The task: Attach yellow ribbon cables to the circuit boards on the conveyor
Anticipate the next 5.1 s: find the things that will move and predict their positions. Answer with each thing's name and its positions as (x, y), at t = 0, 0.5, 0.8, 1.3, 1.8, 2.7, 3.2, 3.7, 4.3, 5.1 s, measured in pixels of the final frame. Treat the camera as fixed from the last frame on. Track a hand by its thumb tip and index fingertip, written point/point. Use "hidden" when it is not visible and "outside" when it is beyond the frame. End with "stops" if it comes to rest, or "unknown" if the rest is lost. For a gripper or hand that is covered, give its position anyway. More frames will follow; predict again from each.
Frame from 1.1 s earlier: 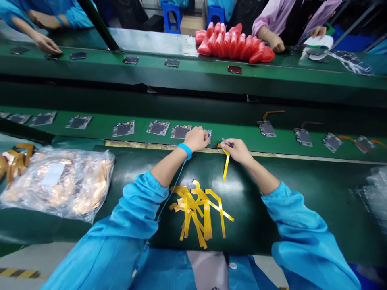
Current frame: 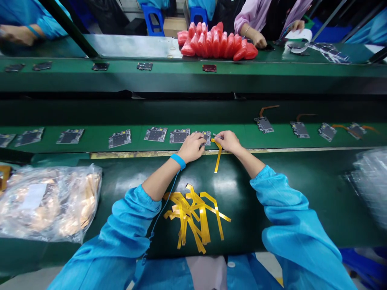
dark circuit board: (203, 139) (209, 138) (209, 138) (210, 137) (210, 139) (249, 134) stops
dark circuit board: (180, 136) (180, 136) (180, 136) (180, 136) (180, 136) (183, 139) (189, 136) (194, 137) (199, 137) (206, 135)
yellow ribbon cable: (219, 155) (226, 153) (227, 153) (233, 154) (236, 156) (265, 143) stops
yellow ribbon cable: hidden hidden hidden hidden hidden (181, 199) (208, 155) (210, 154) (216, 154) (225, 153)
left hand: (203, 146)/(207, 144) (209, 149)/(212, 143) (218, 151)/(218, 142) (224, 151)/(222, 142) (218, 146)/(220, 137) (190, 141)/(192, 141) (198, 139)/(198, 141) (195, 141)/(199, 143) (200, 143)/(203, 143) (207, 146)/(211, 144)
right hand: (216, 139)/(215, 141) (218, 139)/(218, 140) (221, 139)/(220, 140) (223, 139)/(222, 139) (230, 141)/(229, 142) (190, 178)/(192, 178) (208, 139)/(208, 141) (209, 139)/(209, 142) (214, 139)/(214, 142) (219, 139)/(220, 142)

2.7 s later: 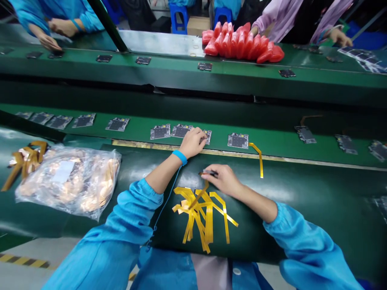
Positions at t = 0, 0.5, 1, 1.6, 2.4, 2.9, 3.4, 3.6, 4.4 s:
dark circuit board: (203, 136) (209, 134) (214, 135) (219, 136) (226, 136) (229, 136) (232, 137) (235, 138) (257, 139)
dark circuit board: (181, 131) (181, 131) (181, 131) (181, 131) (181, 131) (181, 131) (181, 131) (181, 131) (191, 131)
yellow ribbon cable: (200, 194) (225, 156) (226, 155) (232, 156) (241, 156) (245, 157) (252, 159) (255, 159) (267, 153)
left hand: (204, 139)/(206, 139) (212, 139)/(212, 141) (209, 140)/(212, 143) (213, 142)/(217, 143) (220, 147)/(224, 145) (234, 152)/(236, 144) (238, 154)/(240, 145) (232, 149)/(236, 141) (200, 144)/(205, 136)
right hand: (202, 176)/(203, 176) (222, 140)/(221, 142) (223, 140)/(222, 143) (228, 140)/(228, 143) (233, 141)/(233, 144) (238, 140)/(237, 142) (241, 142)/(241, 144) (245, 142)/(243, 144) (216, 195)/(216, 196)

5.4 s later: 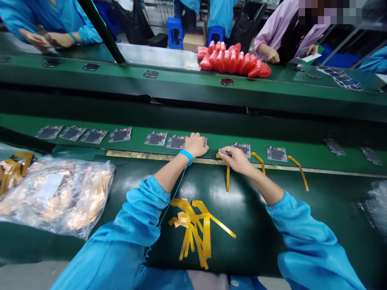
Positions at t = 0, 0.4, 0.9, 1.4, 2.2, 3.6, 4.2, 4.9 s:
dark circuit board: (200, 142) (205, 143) (208, 143) (214, 144) (220, 143) (267, 149) stops
dark circuit board: (177, 142) (177, 142) (177, 142) (177, 142) (177, 142) (194, 144) (197, 145) (207, 146)
yellow ribbon cable: (228, 170) (221, 162) (221, 161) (228, 160) (236, 164) (290, 163) stops
yellow ribbon cable: hidden hidden hidden hidden hidden (201, 214) (206, 178) (216, 162)
left hand: (206, 146)/(204, 146) (203, 146)/(204, 148) (204, 149)/(209, 148) (209, 152)/(214, 148) (223, 158)/(225, 150) (198, 146)/(196, 148) (199, 145)/(200, 148) (201, 153)/(206, 149)
right hand: (220, 153)/(219, 156) (215, 146)/(216, 150) (218, 146)/(218, 149) (221, 146)/(221, 149) (225, 147)/(224, 148) (198, 199)/(194, 202) (209, 169)/(207, 170) (215, 149)/(214, 151)

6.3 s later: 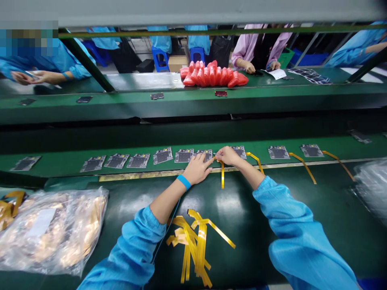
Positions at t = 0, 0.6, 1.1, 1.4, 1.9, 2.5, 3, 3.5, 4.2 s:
dark circuit board: (204, 155) (209, 156) (213, 155) (251, 152) stops
dark circuit board: (184, 155) (184, 155) (184, 155) (191, 157) (190, 158) (194, 156) (201, 156) (205, 157) (211, 156)
yellow ribbon cable: (223, 171) (231, 173) (235, 174) (279, 166) stops
yellow ribbon cable: hidden hidden hidden hidden (189, 228) (208, 190) (219, 169) (222, 168) (230, 167)
left hand: (211, 169)/(214, 160) (220, 169)/(218, 160) (210, 163)/(212, 154) (199, 167)/(201, 156) (194, 161)/(195, 159) (205, 158)/(203, 158) (205, 158)/(206, 159) (205, 165)/(211, 160) (211, 165)/(216, 161)
right hand: (216, 157)/(216, 161) (219, 156)/(218, 157) (221, 160)/(221, 159) (196, 211)/(195, 208) (191, 212)/(189, 214) (219, 159)/(220, 158) (215, 155)/(215, 156) (218, 156)/(219, 160) (223, 156)/(226, 160)

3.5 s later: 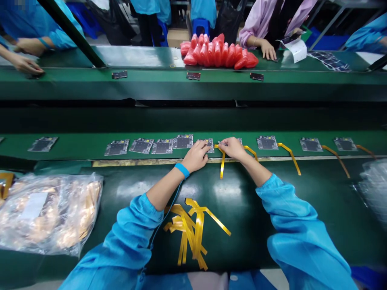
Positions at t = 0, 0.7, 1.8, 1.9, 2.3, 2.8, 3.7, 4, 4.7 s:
dark circuit board: (206, 146) (213, 146) (220, 144) (221, 144) (231, 147) stops
dark circuit board: (183, 141) (183, 141) (183, 141) (183, 141) (200, 140) (206, 132) (120, 186) (115, 223) (115, 223)
dark circuit board: (163, 147) (163, 147) (163, 147) (163, 147) (163, 147) (163, 147) (194, 147) (196, 147) (229, 180)
dark circuit board: (117, 147) (117, 147) (117, 147) (117, 147) (117, 147) (117, 147) (117, 147) (149, 148) (143, 169)
yellow ribbon cable: (223, 159) (232, 158) (244, 162) (244, 162) (250, 167) (262, 162) stops
left hand: (205, 154)/(211, 149) (211, 155)/(216, 150) (232, 158)/(230, 148) (233, 158)/(230, 149) (213, 149)/(219, 140) (203, 141)/(209, 123) (135, 165)/(140, 152) (146, 156)/(155, 138) (143, 177)/(154, 156)
right hand: (219, 145)/(220, 150) (224, 145)/(227, 150) (230, 145)/(229, 146) (231, 146)/(231, 146) (235, 149)/(236, 149) (230, 185)/(230, 182) (203, 156)/(200, 151) (200, 152)/(201, 140) (233, 174)/(235, 173)

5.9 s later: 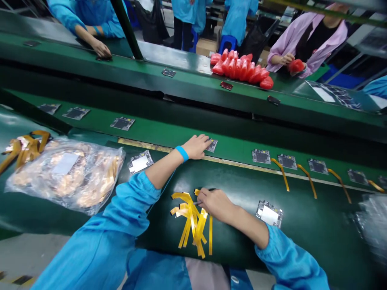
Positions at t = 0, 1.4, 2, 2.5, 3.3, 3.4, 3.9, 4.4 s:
dark circuit board: (209, 144) (211, 162) (212, 163) (214, 164) (207, 163) stops
yellow ribbon cable: (210, 226) (222, 190) (221, 188) (219, 181) (219, 186) stops
left hand: (203, 153)/(211, 143) (209, 169)/(206, 170) (207, 167)/(207, 170) (211, 167)/(209, 172) (203, 184)/(210, 175) stops
right hand: (201, 205)/(201, 203) (218, 171)/(216, 172) (215, 169)/(215, 168) (214, 167)/(216, 170) (216, 171)/(214, 174) stops

